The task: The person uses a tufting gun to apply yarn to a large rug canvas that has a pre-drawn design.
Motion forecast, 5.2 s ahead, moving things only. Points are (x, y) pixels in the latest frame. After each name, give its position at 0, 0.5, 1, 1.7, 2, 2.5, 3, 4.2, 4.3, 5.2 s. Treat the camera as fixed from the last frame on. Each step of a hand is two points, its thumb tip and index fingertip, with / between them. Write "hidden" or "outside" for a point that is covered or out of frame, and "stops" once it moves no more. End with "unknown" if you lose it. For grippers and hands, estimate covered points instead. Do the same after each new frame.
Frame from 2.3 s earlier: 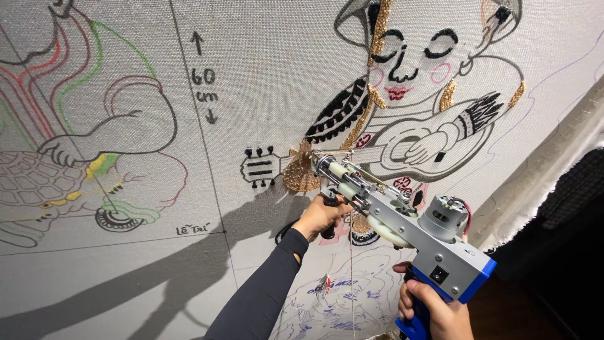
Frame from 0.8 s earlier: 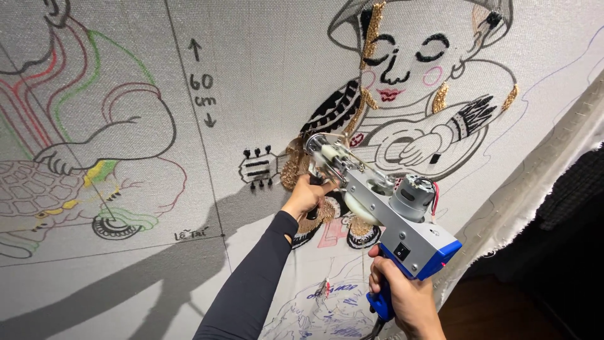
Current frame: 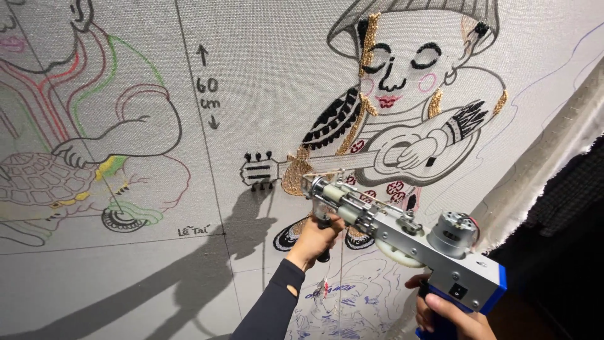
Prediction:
silver and blue tufting gun: (415, 244) (303, 247) (278, 261) (279, 267) (277, 266) (279, 263) (281, 271) (280, 279) (280, 279) (299, 248)
left hand: (345, 227)/(347, 230) (258, 255)/(259, 265) (233, 274)/(235, 281) (238, 279)/(239, 287) (236, 282)/(236, 283) (237, 280)/(239, 284) (238, 283)/(236, 285) (237, 291)/(235, 292) (239, 291)/(237, 293) (254, 257)/(257, 268)
right hand: (432, 297)/(420, 283) (341, 182)/(338, 183) (299, 159)/(305, 162) (300, 150)/(305, 148) (304, 153)/(310, 153) (299, 150)/(306, 149) (307, 155)/(314, 156) (303, 158)/(305, 147) (303, 159)/(305, 147) (414, 238)/(357, 248)

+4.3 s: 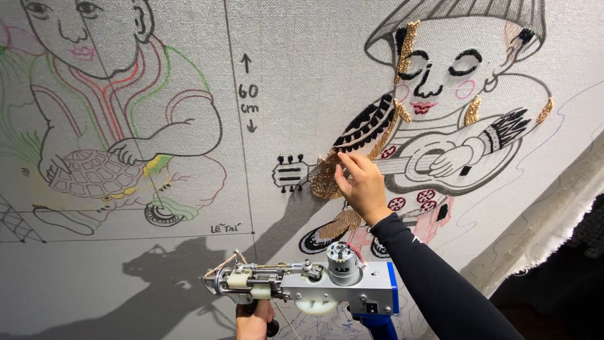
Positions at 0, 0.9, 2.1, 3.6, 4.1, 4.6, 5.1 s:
silver and blue tufting gun: (308, 285) (329, 256) (437, 249) (426, 238) (401, 232) (406, 226) (406, 223)
left hand: (267, 294)/(265, 296) (284, 262)/(287, 273) (373, 222)/(373, 221) (370, 215)/(370, 215) (357, 207)/(356, 207) (360, 199)/(355, 205) (358, 198)/(354, 201)
right hand: (338, 168)/(341, 155) (453, 254)/(390, 260) (442, 303)/(440, 293) (429, 290)/(428, 281) (396, 277)/(400, 280) (399, 271)/(405, 274) (398, 268)/(403, 270)

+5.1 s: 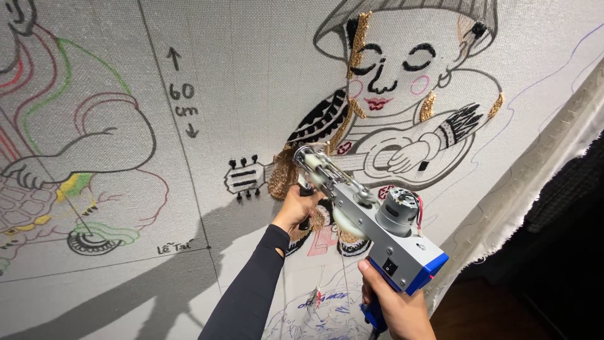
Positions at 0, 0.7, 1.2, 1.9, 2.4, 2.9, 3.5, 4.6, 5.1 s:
silver and blue tufting gun: (368, 217) (410, 241) (427, 257) (434, 256) (438, 253) stops
left hand: (322, 195)/(318, 198) (347, 219)/(346, 221) (358, 233)/(349, 231) (361, 237)/(358, 232) (309, 168)/(298, 170) (310, 180)/(303, 181) (314, 167)/(306, 169) (307, 153)/(304, 154) (304, 166)/(298, 167)
right hand: (363, 266)/(367, 267) (414, 297)/(407, 281) (430, 310)/(423, 295) (438, 310)/(426, 295) (446, 307)/(431, 295) (449, 310)/(433, 298) stops

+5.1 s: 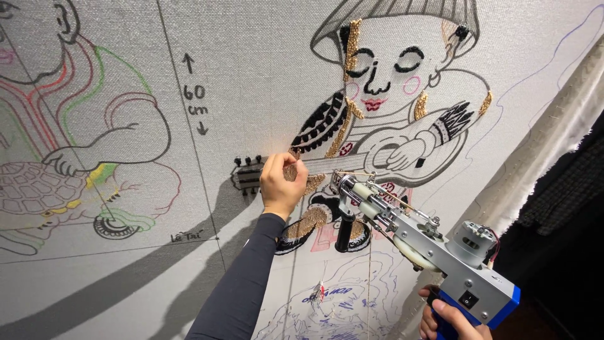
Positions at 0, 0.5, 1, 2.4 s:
left hand: (299, 161)/(293, 162) (297, 153)/(294, 155) (301, 158)/(295, 158) (314, 186)/(309, 187)

